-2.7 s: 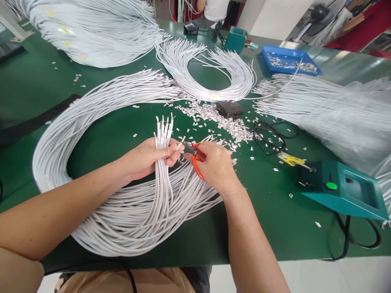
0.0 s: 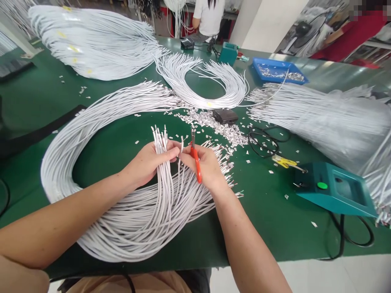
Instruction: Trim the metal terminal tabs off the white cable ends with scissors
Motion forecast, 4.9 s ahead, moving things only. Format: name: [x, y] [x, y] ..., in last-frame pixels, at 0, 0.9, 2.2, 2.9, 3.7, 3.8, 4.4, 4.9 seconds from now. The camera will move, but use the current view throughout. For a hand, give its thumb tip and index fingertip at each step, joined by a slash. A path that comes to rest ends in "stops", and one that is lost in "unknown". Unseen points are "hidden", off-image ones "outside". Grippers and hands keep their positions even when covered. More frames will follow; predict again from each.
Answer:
red-handled scissors: [194, 153] [198, 147] [201, 148] [190, 155] [201, 144] [201, 144] [197, 145] [187, 153]
left hand: [181, 152]/[171, 155] [175, 149]/[162, 151] [177, 148]/[167, 148] [178, 154]/[164, 150] [180, 154]/[179, 147] [181, 153]/[178, 150] [178, 149]/[173, 143] [176, 148]/[177, 134]
right hand: [179, 156]/[185, 160] [178, 145]/[180, 151] [184, 145]/[181, 144] [171, 147]/[179, 155] [189, 138]/[185, 138] [187, 140]/[181, 138] [182, 143]/[180, 147] [187, 151]/[191, 159]

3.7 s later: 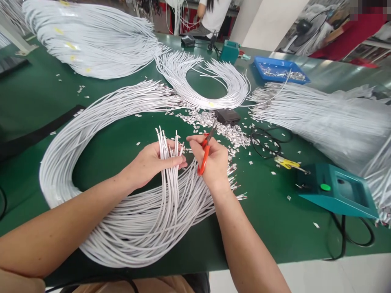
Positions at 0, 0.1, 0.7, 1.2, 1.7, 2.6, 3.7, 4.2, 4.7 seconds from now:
red-handled scissors: [206, 147] [206, 147] [201, 149] [191, 155] [192, 155] [190, 158] [204, 151] [198, 156] [199, 150]
left hand: [185, 157]/[182, 150] [185, 157]/[181, 153] [182, 152]/[177, 146] [180, 151]/[181, 136] [180, 152]/[180, 146] [181, 155]/[177, 151] [183, 153]/[188, 139] [182, 155]/[180, 142] [184, 157]/[180, 150]
right hand: [194, 141]/[189, 141] [191, 143]/[185, 141] [186, 146]/[185, 151] [190, 154]/[194, 162] [196, 151]/[199, 162] [186, 157]/[196, 168] [186, 145]/[180, 152] [181, 148]/[187, 158] [180, 148]/[178, 151]

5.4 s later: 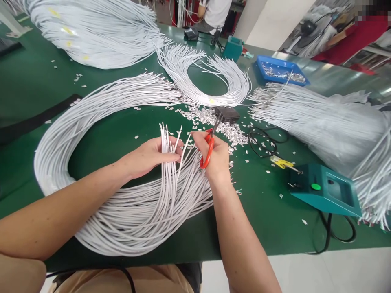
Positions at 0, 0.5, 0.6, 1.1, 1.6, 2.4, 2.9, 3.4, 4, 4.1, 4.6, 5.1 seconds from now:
red-handled scissors: [210, 141] [203, 144] [204, 144] [199, 148] [193, 151] [191, 151] [193, 150] [196, 151] [189, 155] [189, 155] [189, 152] [204, 147]
bunch of white cables: [169, 164] [165, 162] [164, 161] [162, 161] [162, 164] [160, 161] [161, 161] [160, 160] [161, 161] [161, 161] [161, 160] [164, 163]
left hand: [182, 156]/[182, 149] [184, 152]/[167, 149] [183, 150]/[171, 145] [181, 151]/[182, 133] [182, 154]/[182, 138] [179, 153]/[181, 136] [180, 152]/[182, 137] [181, 152]/[178, 144] [180, 149]/[178, 145] [180, 148]/[179, 144] [178, 146]/[178, 148] [184, 150]/[180, 159]
right hand: [194, 135]/[191, 138] [185, 138]/[185, 147] [187, 137]/[186, 143] [186, 144]/[180, 142] [184, 148]/[183, 152] [194, 149]/[191, 149] [193, 147]/[199, 158] [187, 148]/[204, 158] [182, 152]/[196, 163] [182, 152]/[195, 162] [186, 151]/[197, 162] [185, 140]/[180, 143]

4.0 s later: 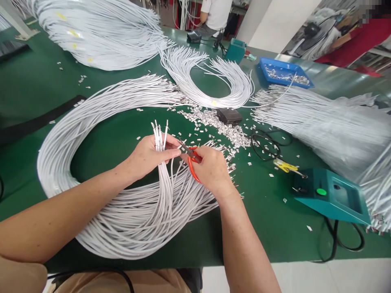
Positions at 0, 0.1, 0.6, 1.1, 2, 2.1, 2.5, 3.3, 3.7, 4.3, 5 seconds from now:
red-handled scissors: [191, 157] [191, 157] [191, 154] [206, 150] [195, 155] [191, 157] [199, 149] [200, 152] [201, 152] [205, 151] [205, 152]
left hand: [183, 151]/[180, 147] [182, 150]/[181, 146] [180, 148]/[180, 150] [186, 152]/[182, 161] [183, 154]/[176, 152] [182, 153]/[176, 151] [186, 155]/[181, 152] [184, 159]/[186, 149] [184, 164]/[179, 156] [185, 163]/[187, 147] [182, 161]/[186, 145]
right hand: [184, 154]/[198, 165] [184, 154]/[197, 165] [188, 153]/[199, 165] [188, 143]/[182, 146] [178, 149]/[184, 158] [181, 146]/[188, 157] [185, 142]/[184, 147] [185, 152]/[186, 156] [185, 153]/[187, 159] [187, 151]/[185, 152] [190, 152]/[191, 156]

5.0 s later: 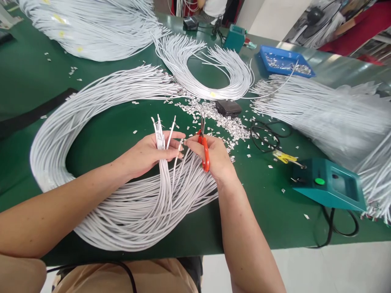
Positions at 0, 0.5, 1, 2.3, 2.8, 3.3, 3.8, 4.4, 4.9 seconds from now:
red-handled scissors: [203, 143] [190, 154] [189, 153] [197, 145] [206, 142] [203, 144] [204, 145] [193, 150] [189, 151]
left hand: [181, 153]/[184, 137] [179, 150]/[169, 141] [181, 146]/[166, 142] [182, 152]/[168, 145] [182, 157]/[180, 143] [185, 154]/[178, 152] [181, 146]/[172, 147] [180, 145]/[178, 142] [181, 146]/[178, 144]
right hand: [188, 144]/[189, 149] [189, 152]/[197, 161] [187, 152]/[194, 161] [180, 142]/[182, 146] [194, 136]/[197, 142] [189, 141]/[186, 145] [185, 142]/[184, 146] [183, 149]/[197, 157] [185, 151]/[194, 160]

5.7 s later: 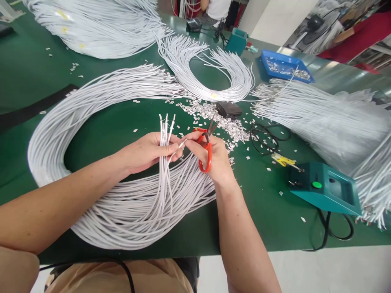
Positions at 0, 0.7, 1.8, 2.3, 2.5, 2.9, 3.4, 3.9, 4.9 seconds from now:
red-handled scissors: [206, 146] [198, 147] [194, 150] [201, 147] [198, 146] [190, 151] [191, 154] [189, 155] [200, 146]
left hand: [183, 145]/[181, 152] [183, 149]/[173, 143] [181, 161]/[182, 144] [183, 158]/[166, 151] [182, 157]/[164, 150] [180, 153]/[173, 140] [180, 153]/[173, 140] [179, 152]/[166, 143] [182, 153]/[169, 145]
right hand: [187, 140]/[183, 143] [184, 146]/[187, 146] [183, 151]/[189, 156] [182, 144]/[183, 148] [179, 145]/[182, 150] [182, 151]/[199, 160] [186, 152]/[198, 163] [185, 153]/[196, 164] [179, 145]/[185, 149]

